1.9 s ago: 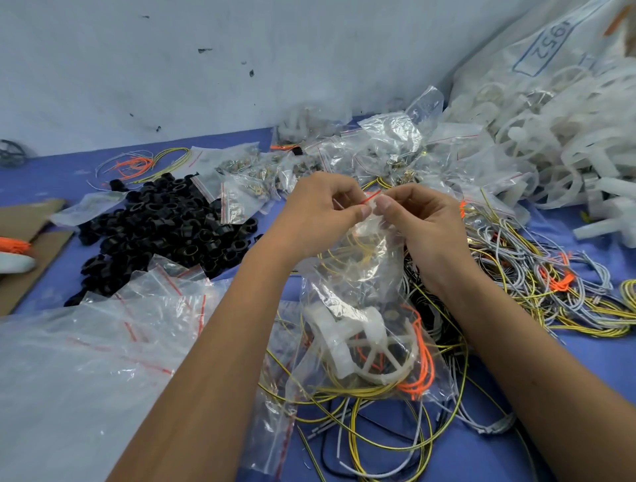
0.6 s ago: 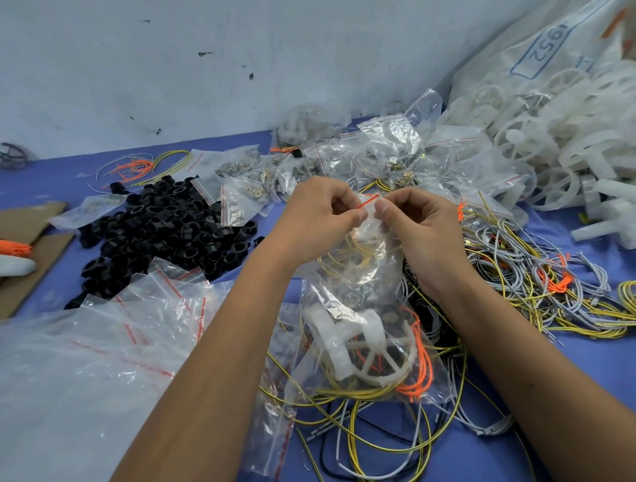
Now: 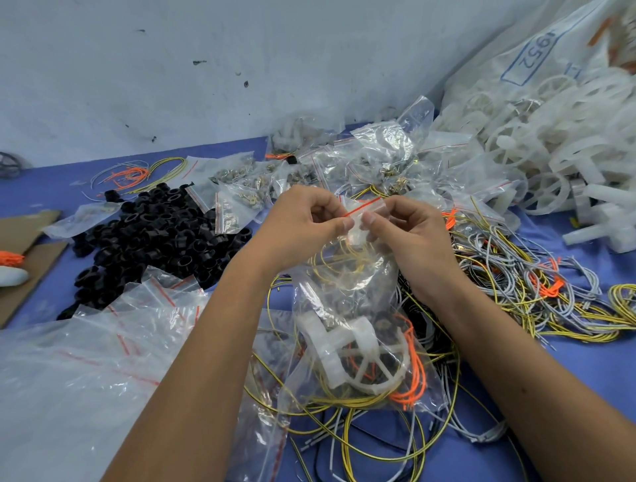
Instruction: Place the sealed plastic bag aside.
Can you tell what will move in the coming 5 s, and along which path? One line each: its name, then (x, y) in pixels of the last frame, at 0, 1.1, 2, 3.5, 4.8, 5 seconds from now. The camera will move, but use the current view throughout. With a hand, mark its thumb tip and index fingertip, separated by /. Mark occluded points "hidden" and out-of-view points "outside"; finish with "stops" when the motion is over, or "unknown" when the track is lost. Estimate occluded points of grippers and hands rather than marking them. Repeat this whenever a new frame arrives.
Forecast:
left hand: (351, 225)/(346, 228) (333, 225)/(329, 230) (333, 227)/(330, 227) (293, 216)/(291, 222) (302, 222)/(300, 225) (303, 225)/(299, 227)
right hand: (365, 215)/(369, 225) (368, 215)/(369, 223) (364, 216)/(365, 219) (372, 211)/(373, 213) stops

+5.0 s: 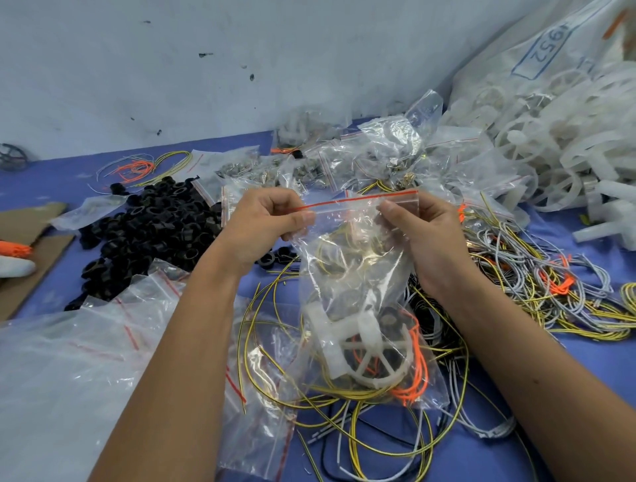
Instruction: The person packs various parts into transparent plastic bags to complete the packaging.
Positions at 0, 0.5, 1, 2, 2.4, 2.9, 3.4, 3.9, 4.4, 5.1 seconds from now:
filled zip bag with white wheel and coils: (360, 308) (360, 310) (361, 312) (336, 269) (346, 205) (293, 118) (296, 133) stops
clear zip bag with red strip: (261, 383) (261, 383) (261, 383) (261, 383) (261, 383) (261, 383) (254, 374) (276, 254) (370, 162) (318, 250)
long loose yellow wire: (245, 363) (245, 363) (245, 363) (245, 363) (245, 363) (245, 363) (245, 363) (282, 254) (260, 264) (222, 298)
left hand: (311, 219)/(307, 221) (327, 226)/(323, 226) (336, 234)/(330, 236) (317, 169)/(312, 176) (270, 166)/(288, 203) (246, 163)/(266, 187) (220, 167)/(244, 188) (276, 178)/(284, 199) (273, 216)/(272, 222) (266, 174)/(308, 226)
right hand: (381, 205)/(382, 206) (376, 208)/(376, 211) (370, 213)/(373, 219) (325, 272)/(336, 271) (352, 200)/(350, 208) (303, 162)/(305, 161) (254, 315)/(286, 298) (306, 178)/(311, 170) (448, 84)/(467, 57) (376, 186)/(391, 166)

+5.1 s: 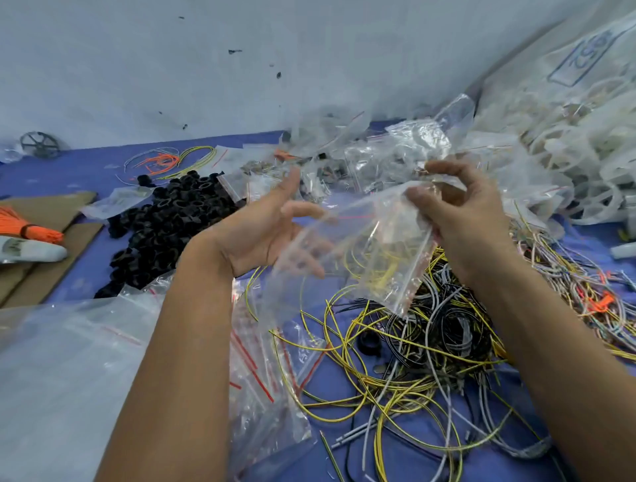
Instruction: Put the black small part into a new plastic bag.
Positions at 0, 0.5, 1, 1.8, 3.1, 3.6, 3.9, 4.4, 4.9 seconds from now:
clear zip bag with red strip: (353, 253) (377, 287) (366, 279) (368, 272) (352, 282) (349, 275) (351, 274) (351, 265) (354, 269)
left hand: (298, 174)/(335, 228) (384, 191)/(383, 222) (409, 269)/(411, 167) (358, 256)/(362, 227) (434, 257)/(394, 247) (407, 255)/(387, 244) (398, 259)/(410, 250) (392, 225)/(378, 240) (392, 230)/(391, 242)
right hand: (408, 190)/(425, 170) (407, 203)/(416, 191) (428, 216)/(439, 189) (408, 231)/(423, 185) (399, 216)/(423, 251) (393, 223)/(402, 242) (398, 219)/(412, 247) (389, 220)/(406, 241) (399, 234)/(390, 231)

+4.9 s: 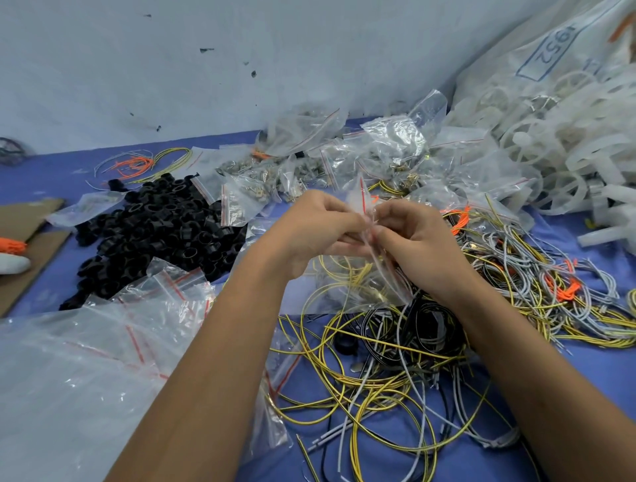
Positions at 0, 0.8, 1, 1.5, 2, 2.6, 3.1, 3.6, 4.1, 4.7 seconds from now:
clear zip bag with red strip: (328, 268) (322, 260) (324, 260) (314, 233) (259, 244) (230, 293) (226, 292) (270, 284) (283, 277) (257, 273)
small black plastic ring: hidden hidden hidden hidden hidden hidden (296, 219) (335, 239) (281, 275) (273, 278)
left hand: (366, 227)/(364, 239) (361, 212)/(358, 221) (371, 207)/(363, 224) (320, 202)/(313, 207) (277, 172)/(266, 166) (257, 239)/(246, 254) (246, 232)/(239, 245) (303, 221)/(310, 226) (303, 203)/(311, 203) (340, 211)/(331, 214)
right hand: (373, 231)/(363, 228) (360, 223)/(347, 226) (366, 216)/(356, 244) (386, 214)/(381, 217) (324, 251)/(318, 248) (273, 247)/(273, 238) (290, 230)/(297, 220) (340, 252)/(337, 237) (346, 250)/(328, 232) (374, 196)/(366, 192)

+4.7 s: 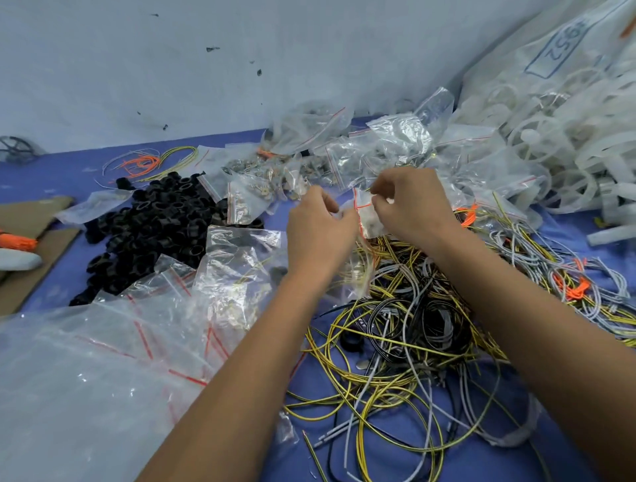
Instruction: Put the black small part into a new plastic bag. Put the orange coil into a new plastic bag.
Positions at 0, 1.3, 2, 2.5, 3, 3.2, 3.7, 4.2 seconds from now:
clear zip bag with red strip: (263, 270) (264, 271) (275, 262) (281, 262) (266, 231) (274, 251) (265, 273) (323, 269)
small black plastic ring: (279, 275) (280, 273) (285, 267) (276, 261) (266, 253) hidden hidden hidden
small clear packet of metal parts: (399, 134) (380, 203) (366, 270) (361, 264) (359, 270) (359, 272) (357, 279) (345, 269)
left hand: (346, 209)/(337, 212) (328, 207)/(324, 209) (355, 207)/(350, 205) (384, 193)/(379, 188) (400, 186)/(396, 181) (369, 181)/(368, 178) (383, 207)/(389, 205) (367, 189)/(368, 184)
right hand: (380, 195)/(372, 191) (387, 206)/(389, 185) (374, 230)/(363, 234) (356, 251)/(355, 260) (370, 252)/(354, 232) (379, 238)/(355, 243) (325, 302)/(340, 295) (352, 234)/(353, 269)

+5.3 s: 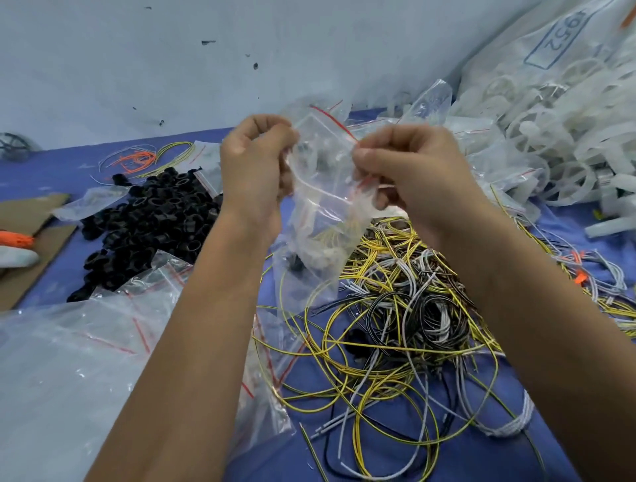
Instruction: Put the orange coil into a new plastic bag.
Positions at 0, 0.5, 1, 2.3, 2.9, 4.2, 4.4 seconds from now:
clear zip bag with red strip: (320, 204) (314, 212) (309, 219) (307, 261) (305, 272) (306, 267) (306, 267)
small clear packet of metal parts: (324, 244) (320, 243) (317, 242) (333, 256) (337, 275) (334, 268) (334, 268)
black wire coil: hidden hidden hidden (397, 232) (409, 222) (377, 188) (381, 194)
right hand: (354, 163)/(357, 161) (358, 210)/(364, 217) (371, 291)/(370, 288) (402, 214)/(395, 199) (404, 197)/(409, 188) (400, 199)/(393, 208) (407, 190)/(400, 200)

